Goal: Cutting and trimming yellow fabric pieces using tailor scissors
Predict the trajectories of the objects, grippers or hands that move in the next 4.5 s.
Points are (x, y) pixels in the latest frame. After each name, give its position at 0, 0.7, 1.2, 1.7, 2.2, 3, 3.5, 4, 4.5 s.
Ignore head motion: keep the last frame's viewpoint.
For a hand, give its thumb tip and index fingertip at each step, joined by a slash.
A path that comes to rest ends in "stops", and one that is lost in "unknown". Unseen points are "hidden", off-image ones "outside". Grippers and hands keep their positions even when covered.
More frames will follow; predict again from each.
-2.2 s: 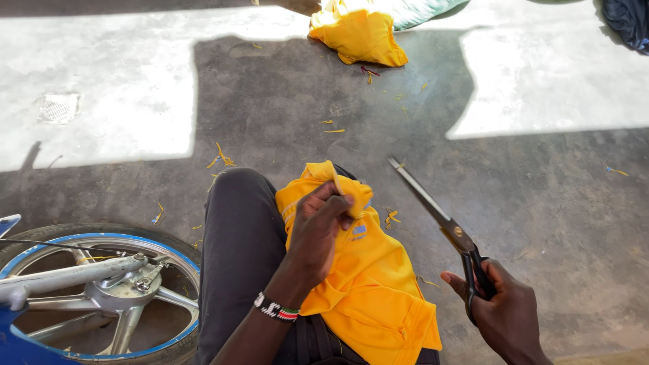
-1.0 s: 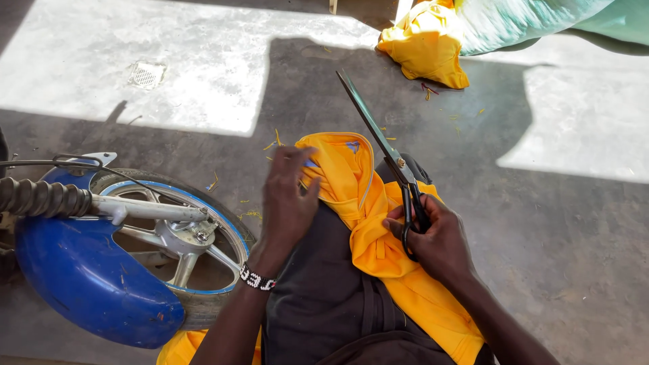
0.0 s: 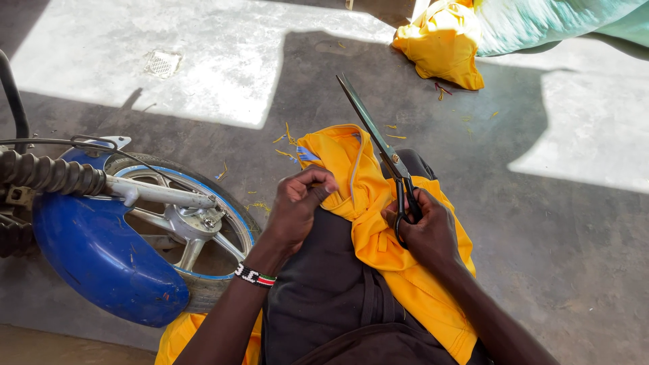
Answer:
black-handled tailor scissors: (394, 160) (383, 148) (345, 135) (358, 133) (430, 197) (416, 174) (313, 157) (322, 159) (311, 163)
yellow shirt with blue stripes: (383, 235) (380, 234) (383, 238) (383, 233) (391, 236) (392, 228) (390, 245) stops
left hand: (337, 185)/(338, 190) (310, 164)/(313, 171) (322, 194)/(318, 172) (312, 179)/(316, 183) (277, 185)/(280, 183) (250, 179)/(240, 172) (304, 201)/(307, 201) (308, 199)/(311, 202) (322, 215)/(317, 210)
right hand: (388, 215)/(402, 215) (372, 211)/(387, 202) (335, 185)/(349, 185) (350, 184)/(366, 186) (449, 245)/(475, 235) (424, 226)/(443, 222) (327, 211)/(344, 199) (335, 219)/(349, 200) (329, 222)/(341, 200)

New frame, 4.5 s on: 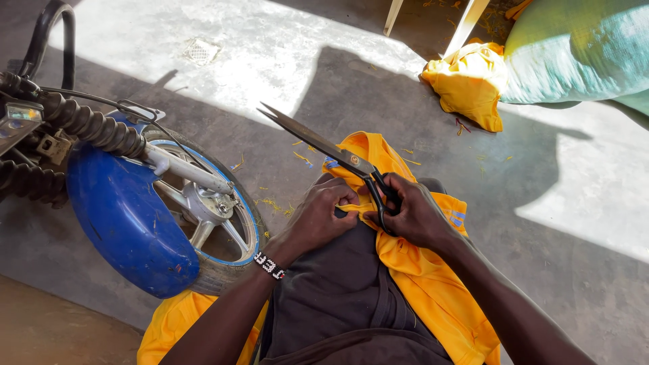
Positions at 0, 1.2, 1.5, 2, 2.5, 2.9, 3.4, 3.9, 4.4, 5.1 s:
black-handled tailor scissors: (354, 161) (377, 179) (418, 204) (433, 224) (428, 223) (415, 180) (495, 131) (513, 127) (412, 155) (407, 161)
yellow shirt with blue stripes: (414, 253) (421, 258) (412, 244) (416, 251) (417, 252) (409, 245) (441, 227) (443, 213) (404, 239) (397, 234)
left hand: (357, 211)/(353, 206) (338, 203)/(341, 205) (332, 206)/(335, 208) (326, 201)/(328, 202) (325, 202)/(328, 203) (329, 189)/(321, 196) (411, 193)/(396, 158) (373, 150)/(378, 136) (390, 189)/(370, 172) (354, 172)/(357, 172)
right hand: (361, 220)/(375, 201) (372, 239)/(383, 233) (434, 262)/(460, 249) (462, 278)/(488, 257) (479, 271)/(479, 248) (409, 238)/(424, 226) (455, 171)/(471, 184) (470, 175)/(488, 184) (399, 205)/(412, 201) (397, 207)/(409, 207)

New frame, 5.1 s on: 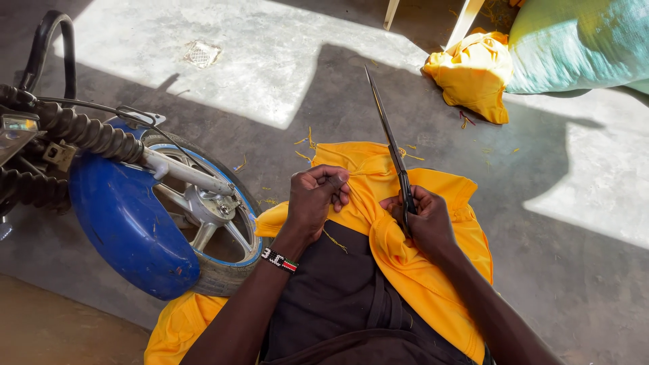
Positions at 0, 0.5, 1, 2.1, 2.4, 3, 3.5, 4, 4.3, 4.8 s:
black-handled tailor scissors: (398, 160) (416, 171) (446, 186) (411, 149) (459, 171) (366, 157) (382, 146) (381, 153) (380, 154) (435, 207)
yellow shirt with blue stripes: (390, 233) (393, 231) (403, 232) (406, 220) (422, 212) (435, 225) (436, 223) (435, 224) (439, 225) (423, 230)
left hand: (344, 173)/(348, 173) (330, 170)/(333, 174) (353, 161)/(351, 162) (315, 194)/(311, 209) (322, 161)/(316, 156) (350, 179)/(355, 173) (353, 179)/(348, 181) (362, 182)/(362, 182) (345, 175)/(345, 178) (327, 170)/(330, 169)
right hand: (389, 207)/(401, 206) (420, 222)/(439, 219) (477, 239)/(519, 219) (404, 196)/(424, 198) (450, 213)/(469, 219) (369, 212)/(391, 202) (376, 190)/(387, 195) (373, 194)/(384, 198) (373, 196)/(387, 204) (451, 258)/(487, 249)

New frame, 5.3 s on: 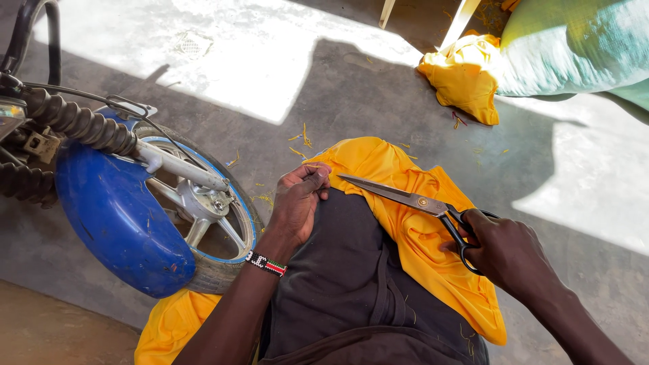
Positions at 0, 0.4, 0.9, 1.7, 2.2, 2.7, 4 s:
black-handled tailor scissors: (422, 203) (397, 166) (395, 150) (449, 150) (372, 168) stops
yellow shirt with blue stripes: (421, 228) (403, 207) (401, 204) (423, 213) (425, 221) (436, 232) (440, 233)
left hand: (323, 171)/(327, 171) (319, 164)/(307, 155) (329, 160)/(326, 166) (371, 159)/(366, 154) (322, 185)/(316, 156) (346, 214)/(349, 205) (347, 212)/(345, 193)
right hand: (446, 249)/(476, 241) (398, 222)/(423, 214) (395, 204)/(405, 198) (431, 207)/(445, 203) (382, 219)/(392, 213) (380, 211)/(391, 208) (380, 213)/(389, 209)

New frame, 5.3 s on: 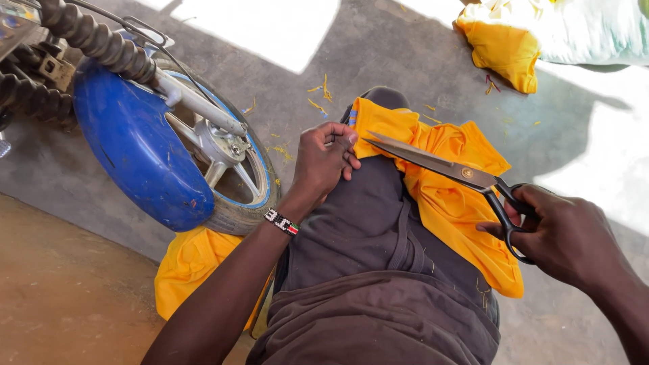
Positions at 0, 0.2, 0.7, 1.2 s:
left hand: (354, 138)/(355, 138) (358, 136)/(359, 135) (364, 137)/(364, 139) (367, 145)/(364, 144)
right hand: (482, 235)/(523, 232) (487, 244)/(523, 236) (488, 241)/(533, 236) (488, 249)/(531, 237)

